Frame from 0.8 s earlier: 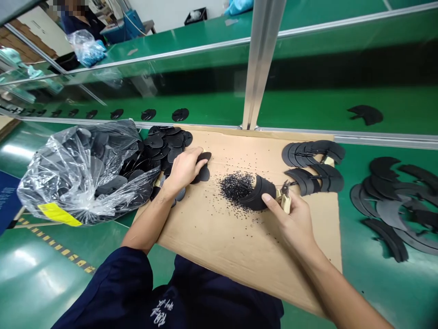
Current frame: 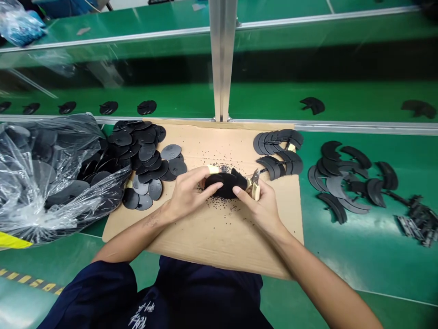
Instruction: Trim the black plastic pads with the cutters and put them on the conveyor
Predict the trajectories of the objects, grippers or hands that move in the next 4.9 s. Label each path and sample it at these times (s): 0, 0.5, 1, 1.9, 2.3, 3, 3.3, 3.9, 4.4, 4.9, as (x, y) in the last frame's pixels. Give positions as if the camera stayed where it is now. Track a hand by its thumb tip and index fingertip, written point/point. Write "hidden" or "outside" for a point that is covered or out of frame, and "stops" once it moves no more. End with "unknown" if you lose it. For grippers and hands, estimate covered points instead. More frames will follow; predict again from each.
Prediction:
yellow-handled cutters: (255, 185) (252, 188) (246, 196) (241, 205) (244, 204) (249, 203) (251, 195) (236, 198) (240, 198) (242, 194)
curved black plastic pad: (237, 177) (236, 180) (226, 189) (219, 194) (218, 193) (219, 193) (213, 188) (218, 195) (213, 191) (216, 193)
oval black plastic plate: (222, 186) (222, 184) (219, 191) (213, 196) (212, 195) (215, 197) (209, 190) (215, 197) (212, 192) (215, 196)
left hand: (221, 182)/(218, 174) (221, 181)/(216, 177) (219, 193)/(226, 179) (222, 199)/(225, 188) (222, 200)/(228, 188) (218, 193)/(230, 193) (220, 195)/(222, 186) (222, 201)/(225, 193) (212, 190)/(214, 184) (209, 187)/(222, 184)
right hand: (231, 184)/(241, 186) (229, 187)/(237, 187) (229, 193)/(228, 186) (228, 199)/(223, 196) (227, 198)/(224, 195) (230, 196)/(228, 195) (238, 191)/(230, 185) (241, 190)/(232, 190) (234, 194)/(225, 190) (244, 188)/(233, 185)

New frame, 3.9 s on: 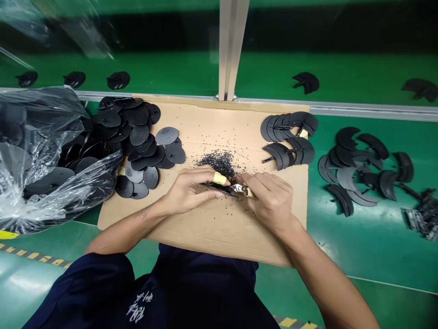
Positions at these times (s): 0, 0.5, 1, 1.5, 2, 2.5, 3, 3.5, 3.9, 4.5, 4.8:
yellow-handled cutters: (242, 189) (246, 190) (248, 185) (241, 186) (241, 190) (241, 193) (247, 187) (243, 180) (255, 196) (253, 204) (254, 200)
curved black plastic pad: (222, 187) (217, 182) (220, 185) (223, 191) (225, 195) (225, 198) (224, 198) (223, 198) (218, 192) (219, 184) (223, 177)
oval black plastic plate: (219, 190) (215, 184) (219, 188) (222, 194) (224, 198) (225, 202) (224, 204) (222, 206) (217, 202) (214, 190) (221, 181)
left hand: (226, 194)/(230, 184) (215, 180)/(218, 175) (212, 178)/(227, 175) (217, 185)/(232, 180) (222, 191)/(234, 185) (222, 194)/(237, 185) (222, 193)/(234, 188) (225, 195)/(228, 193) (222, 191)/(223, 190) (205, 180)/(230, 174) (223, 166)/(227, 165)
right hand: (248, 180)/(237, 180) (239, 185)/(229, 181) (250, 179)/(239, 176) (241, 179)/(235, 176) (240, 177)/(237, 176) (240, 178)/(239, 178) (244, 177)/(240, 177) (253, 173)/(242, 169) (240, 184)/(237, 181) (245, 190)/(239, 187) (246, 184)/(239, 181)

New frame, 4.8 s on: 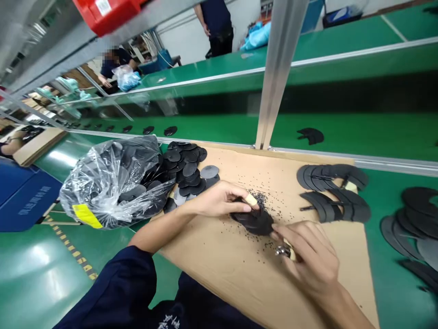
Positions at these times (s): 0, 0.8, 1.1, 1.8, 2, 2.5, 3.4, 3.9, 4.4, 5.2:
yellow-handled cutters: (287, 251) (277, 248) (269, 246) (289, 237) (300, 233) (298, 231) (290, 240) (290, 238) (286, 253) (281, 251)
curved black plastic pad: (255, 219) (217, 136) (210, 136) stops
oval black plastic plate: (252, 223) (217, 138) (210, 137) stops
curved black plastic pad: (311, 135) (311, 135) (311, 135) (323, 143) (291, 202) (274, 215) (273, 220) (265, 220) (258, 229) (256, 233)
oval black plastic plate: (209, 172) (209, 172) (209, 172) (209, 172) (209, 172) (212, 172) (256, 216) (256, 219) (250, 228) (250, 232)
left hand: (255, 209)/(259, 209) (212, 135)/(217, 135) (219, 120)/(220, 121) (307, 139)/(315, 143) (283, 189)/(287, 194) (206, 172)/(208, 167) (254, 211)/(242, 215) (251, 219)/(256, 214) (258, 233)/(267, 223) (255, 233)/(264, 225)
right hand: (277, 232)/(270, 227) (283, 235)/(269, 230) (281, 242)/(269, 236) (295, 230)/(282, 217) (303, 225)/(305, 201) (278, 218)/(278, 217) (268, 225)/(267, 223) (268, 226)/(269, 211) (272, 238)/(265, 232) (266, 239)/(259, 232)

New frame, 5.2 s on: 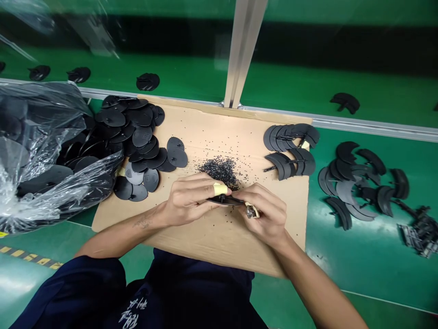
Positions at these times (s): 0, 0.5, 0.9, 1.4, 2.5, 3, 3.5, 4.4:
yellow-handled cutters: (251, 210) (259, 208) (251, 216) (256, 214) (242, 194) (242, 198) (241, 189) (253, 202)
curved black plastic pad: (227, 198) (225, 194) (219, 213) (226, 193) (225, 194) (226, 196) (223, 186) (226, 188)
oval black plastic plate: (222, 201) (216, 197) (208, 213) (223, 195) (225, 195) (227, 197) (222, 188) (230, 194)
left hand: (226, 199)/(236, 191) (230, 206)/(236, 188) (228, 205)/(229, 204) (230, 199)/(239, 187) (218, 194)/(232, 189) (220, 197)/(231, 194) (221, 189)/(229, 182) (214, 186)/(227, 182)
right hand: (237, 201)/(231, 197) (237, 198)/(236, 194) (229, 207)/(229, 206) (236, 198)/(238, 198) (244, 190)/(236, 185) (242, 187)/(239, 189) (246, 187)/(237, 182) (246, 197)/(243, 191)

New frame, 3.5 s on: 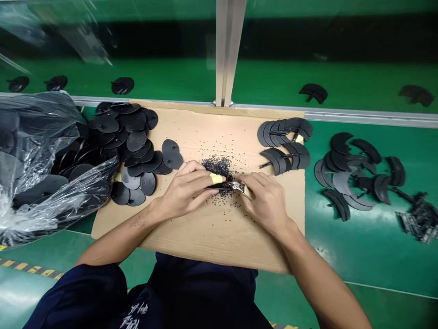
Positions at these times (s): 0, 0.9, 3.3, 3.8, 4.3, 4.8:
yellow-handled cutters: (239, 186) (250, 199) hidden (180, 228) (244, 194) (239, 194)
curved black plastic pad: (219, 185) (223, 187) (212, 185) (211, 185) (210, 186) (214, 189)
left hand: (217, 188)/(226, 181) (210, 185)/(223, 180) (209, 189)/(211, 179) (210, 187)/(216, 175) (206, 185)/(213, 178) (205, 184)/(216, 179)
right hand: (243, 184)/(235, 180) (243, 194)/(240, 189) unknown

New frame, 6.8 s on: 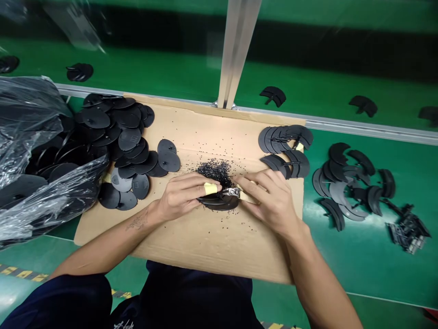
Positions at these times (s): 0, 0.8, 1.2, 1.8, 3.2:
yellow-handled cutters: (237, 193) (233, 195) (231, 196) (254, 189) (243, 203)
curved black plastic pad: (219, 198) (218, 200) (218, 200) (214, 188) hidden
oval black plastic plate: (219, 203) (218, 204) (218, 204) (211, 191) hidden
left hand: (211, 194)/(224, 187) (212, 194)/(225, 187) (212, 197)/(225, 190) (213, 189)/(217, 181) (223, 112)/(208, 118)
right hand: (237, 191)/(231, 177) (236, 191)/(231, 179) (235, 194)/(228, 185) (239, 188)/(238, 177) (248, 199)/(238, 190)

